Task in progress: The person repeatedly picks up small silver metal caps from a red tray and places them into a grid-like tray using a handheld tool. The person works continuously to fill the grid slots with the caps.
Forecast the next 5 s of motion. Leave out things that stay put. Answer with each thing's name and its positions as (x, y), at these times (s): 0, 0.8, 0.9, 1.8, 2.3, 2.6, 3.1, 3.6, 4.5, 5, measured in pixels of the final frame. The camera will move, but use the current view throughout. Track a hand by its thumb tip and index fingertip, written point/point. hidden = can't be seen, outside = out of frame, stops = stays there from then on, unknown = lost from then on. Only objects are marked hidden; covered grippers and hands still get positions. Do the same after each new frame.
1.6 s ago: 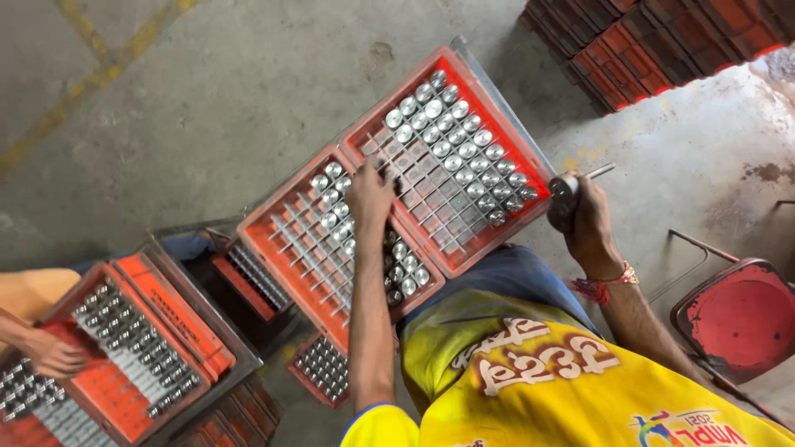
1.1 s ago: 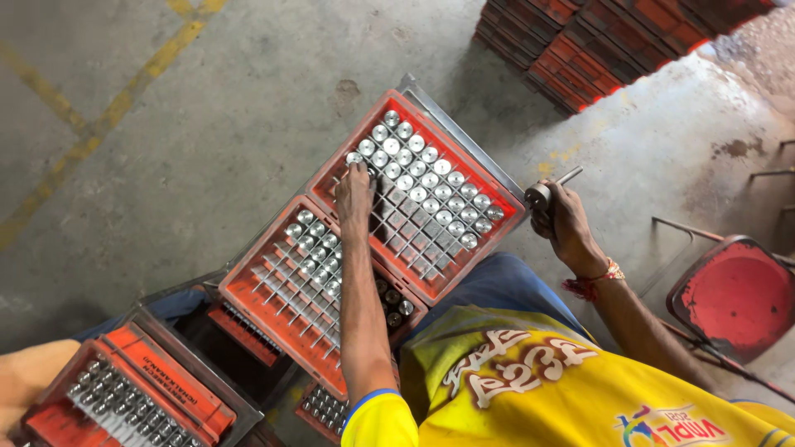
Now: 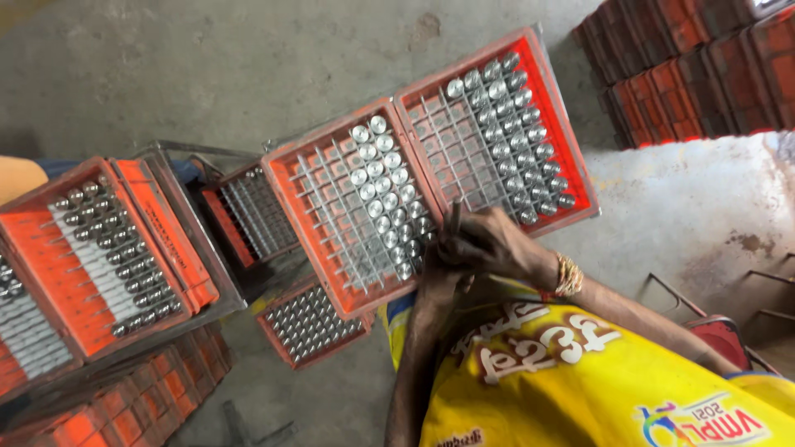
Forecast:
metal gauge tool with rod handle: (452, 238) (583, 216) (607, 215) (744, 211) (691, 197) (655, 191) (522, 222) (470, 255) (737, 184) (667, 206)
silver metal cap: hidden (487, 241) (377, 213) hidden hidden hidden hidden hidden hidden hidden
silver metal cap: (455, 88) (455, 88) (455, 88) (455, 88) (452, 91) (431, 150) (474, 261) (464, 272) (366, 195) (327, 165)
left hand: (474, 261)/(474, 257) (468, 243)/(466, 238) (392, 214)/(376, 211) (448, 99)/(458, 73) (449, 90)/(455, 71) (430, 162)/(411, 140) (499, 252)/(481, 232) (490, 276)/(478, 239) (351, 148)/(334, 128) (352, 166)/(323, 161)
right hand: (446, 245)/(451, 242) (598, 206)/(588, 207) (761, 186)/(729, 184) (767, 208)/(734, 211) (709, 192)/(688, 194) (669, 181)/(652, 187) (515, 222)/(505, 226) (456, 262)/(457, 259) (764, 183)/(724, 185) (683, 196)/(663, 206)

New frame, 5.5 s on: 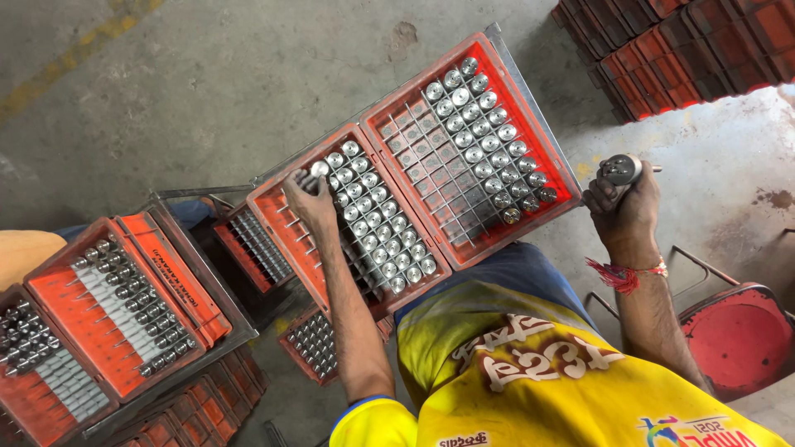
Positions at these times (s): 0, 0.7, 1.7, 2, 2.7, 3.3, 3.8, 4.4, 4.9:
metal gauge tool with rod handle: (622, 170) (600, 205) (488, 217) (424, 258) (528, 167) (548, 186) (596, 184) (523, 205) (399, 271)
silver metal cap: (511, 215) (506, 218) (423, 256) (427, 269) (378, 297) (390, 275) hidden hidden hidden
silver metal cap: (502, 200) (502, 200) (502, 200) (502, 200) (502, 200) (500, 197) (498, 196) (370, 258) (396, 280)
left hand: (323, 176)/(306, 172) (493, 231)/(506, 208) (445, 257)/(433, 262) (449, 268)/(430, 260) (395, 291)/(377, 287) (406, 268)/(400, 265) (491, 203)/(500, 188) (410, 237)/(394, 238) (404, 262)/(396, 276)
right hand: (640, 157)/(615, 171) (619, 199)/(597, 204) (482, 227)/(474, 232) (419, 262)/(423, 263) (536, 151)/(524, 163) (559, 173)/(548, 179) (605, 172)/(595, 182) (529, 189)/(516, 201) (396, 266)/(400, 263)

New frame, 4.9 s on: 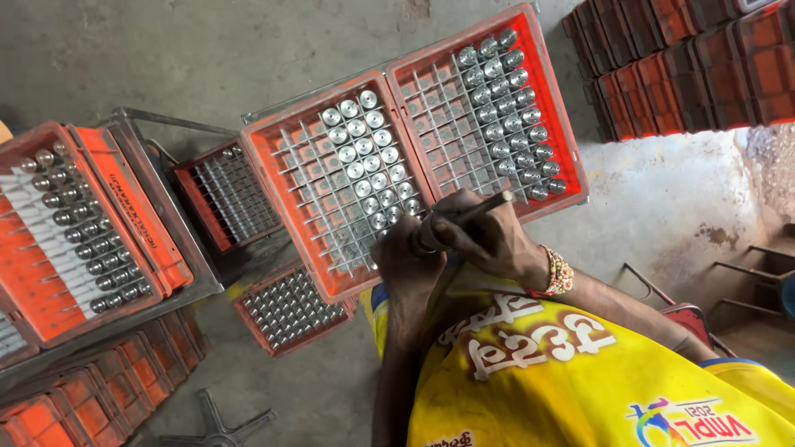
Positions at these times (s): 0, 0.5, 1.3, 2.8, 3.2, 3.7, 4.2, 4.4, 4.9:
metal gauge tool with rod handle: (440, 228) (507, 180) (603, 188) (561, 140) (578, 172) (618, 190) (561, 174) (504, 215) (484, 207)
silver metal cap: (420, 242) (386, 249) hidden hidden hidden hidden hidden hidden hidden
silver metal cap: (506, 166) (504, 167) (500, 169) (362, 243) (370, 228) hidden hidden hidden hidden
silver metal cap: (501, 149) (501, 149) (501, 149) (501, 149) (501, 149) (499, 153) (487, 225) (478, 241) (441, 238)
left hand: (432, 224)/(421, 237) (405, 246)/(392, 243) (504, 193)/(499, 164) (377, 240)/(362, 233) (388, 220)/(379, 213) (503, 159)/(498, 145) (511, 222)/(496, 226) (497, 225)/(488, 225) (443, 234)/(422, 221)
right hand: (440, 221)/(440, 221) (516, 164)/(504, 168) (615, 177)/(603, 186) (569, 132)/(554, 141) (597, 158)/(577, 170) (632, 180)/(614, 187) (555, 176)/(546, 188) (502, 223)/(500, 214) (498, 194)/(495, 196)

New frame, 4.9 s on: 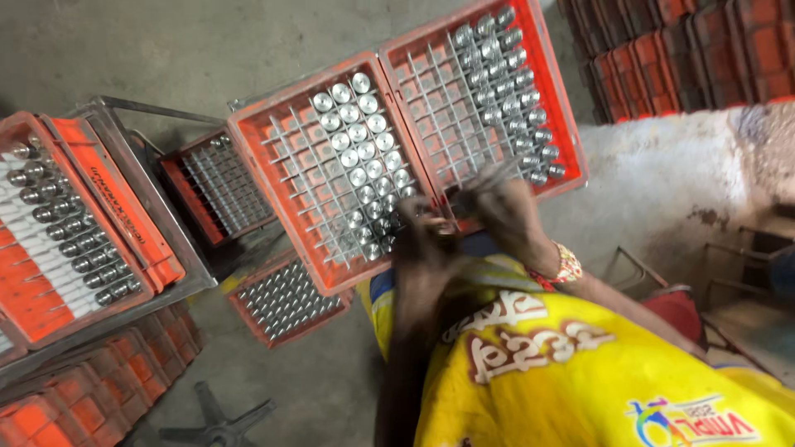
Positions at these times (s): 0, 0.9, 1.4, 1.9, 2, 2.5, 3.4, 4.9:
metal gauge tool with rod handle: (478, 192) (613, 177) (594, 171) (479, 198) (465, 209) (450, 220) (476, 205) (621, 174)
silver metal cap: (491, 114) (490, 117) (447, 157) (454, 221) (446, 225) (436, 240) (460, 221) hidden
left hand: (436, 222)/(415, 208) (485, 147)/(479, 114) (473, 164)/(456, 157) (462, 211)/(455, 207) (468, 221)/(462, 224) (457, 231)/(451, 228) (477, 222)/(466, 208) (476, 116)/(470, 96)
right hand: (493, 179)/(490, 182) (627, 165)/(615, 176) (598, 159)/(587, 168) (473, 205)/(476, 202) (462, 215)/(465, 212) (444, 223)/(454, 224) (486, 189)/(482, 204) (641, 164)/(623, 169)

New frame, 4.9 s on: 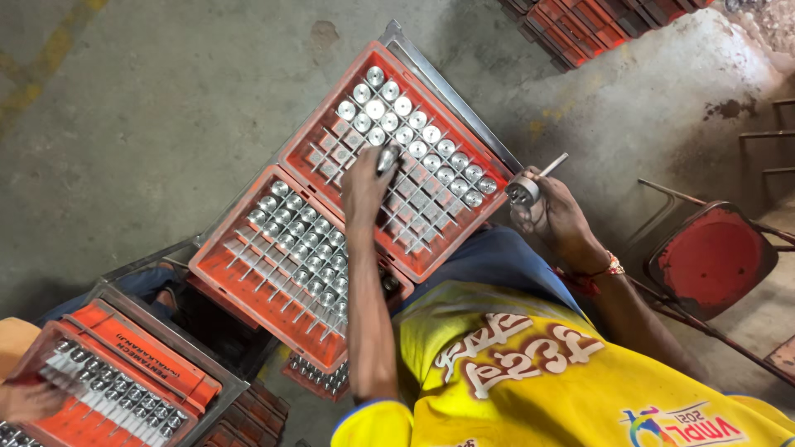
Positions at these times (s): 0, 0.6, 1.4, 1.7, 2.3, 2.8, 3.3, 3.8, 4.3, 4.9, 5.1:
metal gauge tool with rod handle: (524, 189) (376, 284) (490, 156) (503, 193) (550, 183) (423, 231) (373, 304) (503, 111) (504, 193) (545, 187) (535, 168)
silver metal cap: (388, 158) (375, 298) (286, 275) hidden hidden hidden hidden hidden hidden hidden hidden
silver metal cap: (376, 135) (376, 135) (376, 135) (376, 135) (368, 150) (389, 277) (385, 312) (284, 286) (265, 255) hidden hidden
left hand: (389, 170)/(376, 155) (385, 276)/(379, 283) (294, 274)/(279, 273) (345, 221)/(328, 212) (372, 160)/(359, 148) (409, 259)/(400, 267) (416, 307)/(412, 292) (299, 275)/(283, 279) (277, 243)/(271, 238) (368, 128)/(362, 105) (371, 127)/(362, 106)
right hand: (538, 173)/(524, 184) (378, 285)/(376, 278) (501, 132)/(491, 153) (512, 177)/(502, 196) (560, 169)/(548, 183) (419, 234)/(415, 230) (368, 313)/(381, 301) (523, 93)/(496, 123) (515, 175)/(505, 185) (555, 171)/(544, 180) (545, 150)/(532, 162)

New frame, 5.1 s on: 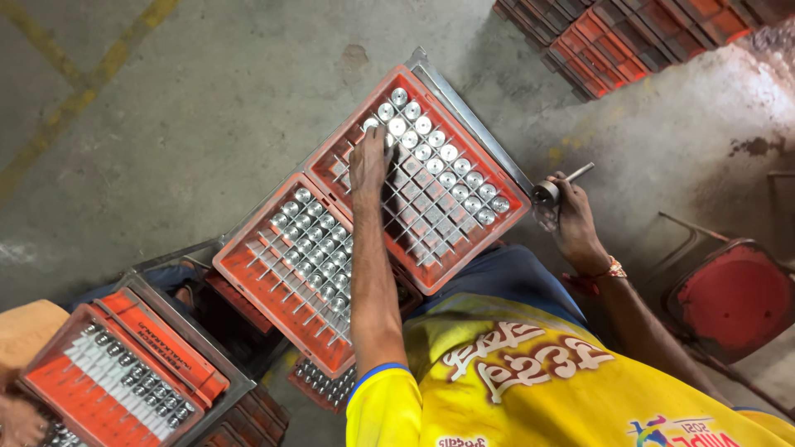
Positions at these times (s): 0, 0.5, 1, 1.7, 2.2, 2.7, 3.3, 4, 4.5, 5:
metal gauge tool with rod handle: (548, 191) (487, 203) (375, 290) (393, 239) (413, 233) (386, 271) (368, 307) (552, 162) (568, 194) (593, 188)
silver metal cap: (384, 139) (357, 250) (386, 299) (372, 322) (390, 301) (353, 318) (357, 329) (281, 248) hidden hidden
left hand: (392, 144)/(385, 125) (365, 235)/(369, 240) (405, 281)/(401, 284) (383, 298)/(395, 302) (412, 297)/(410, 303) (376, 301)/(360, 304) (391, 318)/(376, 307) (293, 249)/(277, 246) (364, 158)/(347, 137) (379, 133)/(374, 116)
right hand: (558, 174)/(545, 185) (489, 190)/(485, 205) (371, 293)/(380, 285) (385, 239)/(390, 240) (402, 221)/(407, 226) (384, 264)/(387, 267) (361, 305)/(369, 303) (577, 144)/(549, 169) (584, 178)/(569, 194) (608, 173)/(592, 182)

